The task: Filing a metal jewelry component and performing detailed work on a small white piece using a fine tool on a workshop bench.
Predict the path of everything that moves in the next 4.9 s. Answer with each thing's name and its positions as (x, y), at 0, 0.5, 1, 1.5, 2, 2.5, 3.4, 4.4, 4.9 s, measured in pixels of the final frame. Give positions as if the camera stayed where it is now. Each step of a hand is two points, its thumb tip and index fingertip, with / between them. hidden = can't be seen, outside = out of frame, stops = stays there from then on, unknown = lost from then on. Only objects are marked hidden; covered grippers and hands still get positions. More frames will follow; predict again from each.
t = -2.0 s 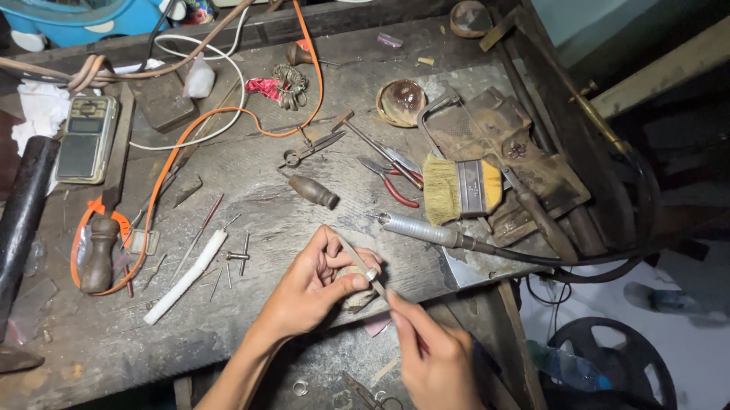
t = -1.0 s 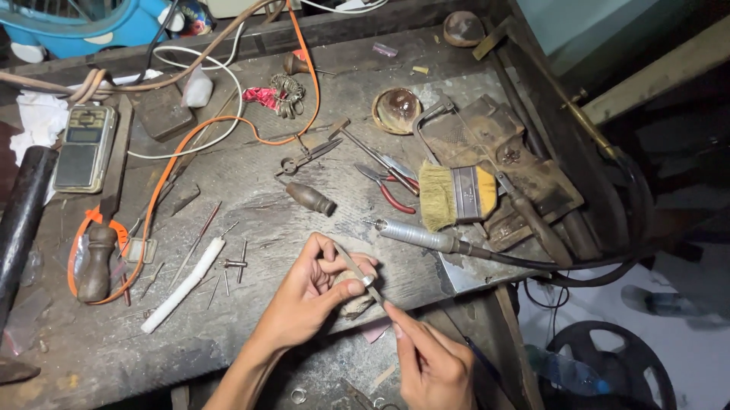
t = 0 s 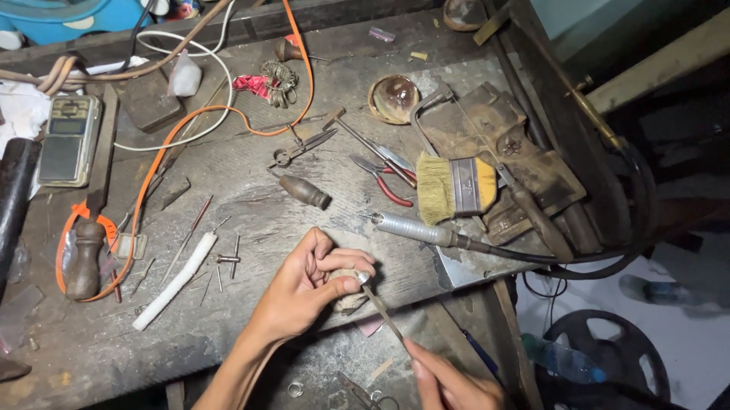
slim metal hand file: (386, 315) (385, 313) (382, 309) (367, 283) (360, 271) (357, 268) (370, 285) (357, 266) (354, 259)
left hand: (358, 281)/(322, 266) (359, 281)/(323, 268) (358, 278)/(323, 268) (359, 279)/(323, 269) (359, 279)/(344, 263) (359, 280)/(343, 262) (359, 279)/(324, 269) (358, 279)/(327, 269) (361, 281)/(356, 259)
right hand: (421, 355)/(406, 339) (413, 354)/(403, 336) (411, 353)/(403, 335) (398, 326)/(388, 311) (392, 319)/(383, 301) (388, 321)/(381, 301) (404, 330)/(391, 311) (390, 320)/(382, 298) (388, 313)/(379, 290)

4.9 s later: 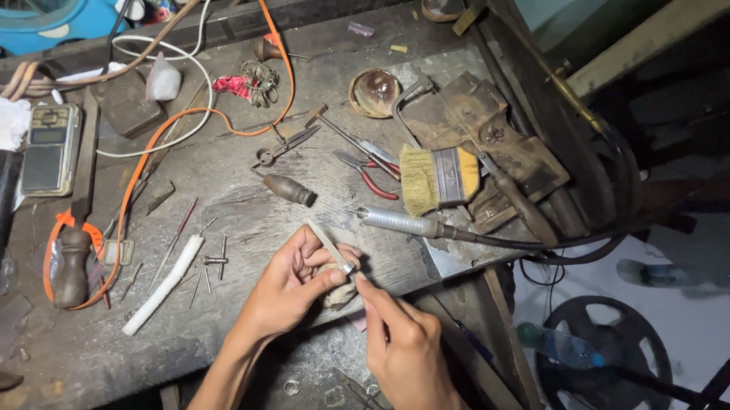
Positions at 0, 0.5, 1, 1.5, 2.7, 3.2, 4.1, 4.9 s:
slim metal hand file: (336, 253) (336, 253) (343, 261) (344, 266) (364, 285) (367, 291) (364, 289) (369, 302)
left hand: (344, 274)/(339, 254) (343, 274)/(332, 260) (344, 274)/(330, 260) (343, 272)/(319, 260) (344, 271)/(311, 262) stops
right hand: (373, 306)/(363, 282) (370, 304)/(361, 282) (379, 313)/(366, 289) (382, 322)/(370, 299) (396, 330)/(385, 311) (400, 332)/(388, 315) (395, 333)/(383, 313) (396, 349)/(384, 322)

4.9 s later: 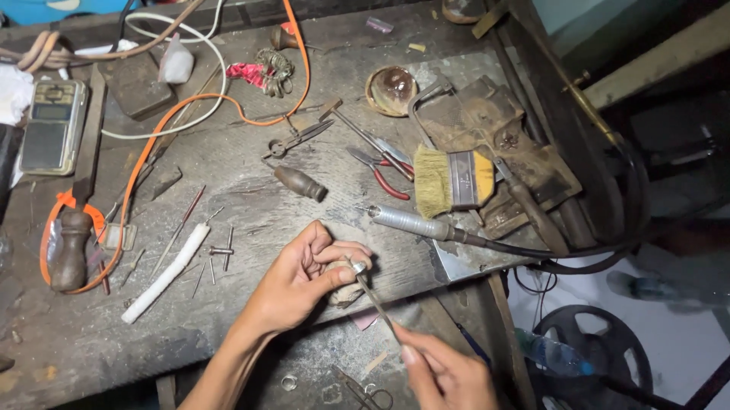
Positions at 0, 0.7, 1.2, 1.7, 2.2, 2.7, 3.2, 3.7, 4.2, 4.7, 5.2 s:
slim metal hand file: (375, 301) (348, 250) (351, 252) (347, 258) (377, 296) (378, 297) (372, 285) (368, 281) (359, 269) (369, 289) (380, 310)
left hand: (352, 271)/(320, 260) (354, 271)/(340, 253) (355, 272)/(338, 258) (353, 273)/(319, 258) (356, 271)/(319, 258) (354, 268)/(319, 258) (353, 269)/(320, 260) (360, 274)/(369, 266) (358, 269)/(363, 269) (357, 271)/(362, 268) (358, 273)/(351, 252)
right hand: (400, 349)/(389, 322) (382, 306)/(373, 286) (381, 306)/(374, 284) (391, 305)/(373, 282) (406, 338)/(397, 317) (407, 343)/(398, 322) (405, 338)/(395, 315) (403, 328)/(391, 304) (392, 324)/(382, 303) (398, 340)/(388, 318) (408, 352)/(395, 334)

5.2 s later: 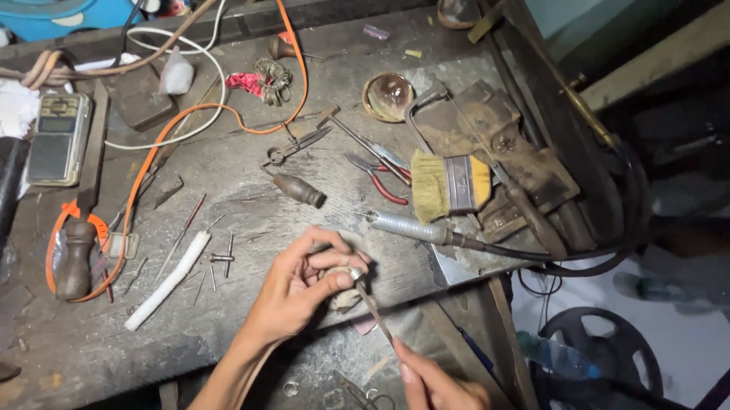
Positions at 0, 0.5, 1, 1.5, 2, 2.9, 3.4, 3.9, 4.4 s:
slim metal hand file: (376, 314) (379, 314) (379, 307) (375, 301) (375, 299) (380, 314) (382, 313) (379, 311) (373, 302)
left hand: (353, 278)/(346, 257) (350, 275)/(317, 252) (351, 274)/(316, 255) stops

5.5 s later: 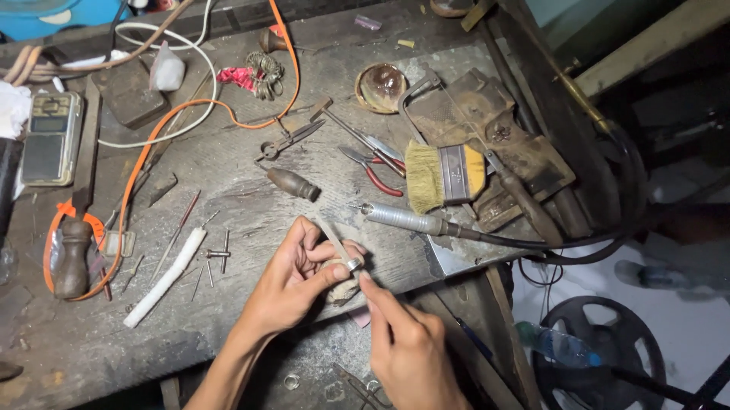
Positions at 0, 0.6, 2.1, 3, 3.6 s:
slim metal hand file: (342, 251) (347, 264) (359, 283) (345, 258) (369, 301)
right hand: (375, 309)/(364, 284) (380, 323)/(368, 294) (392, 336)/(379, 309) (378, 315)/(368, 288) (396, 349)/(383, 322)

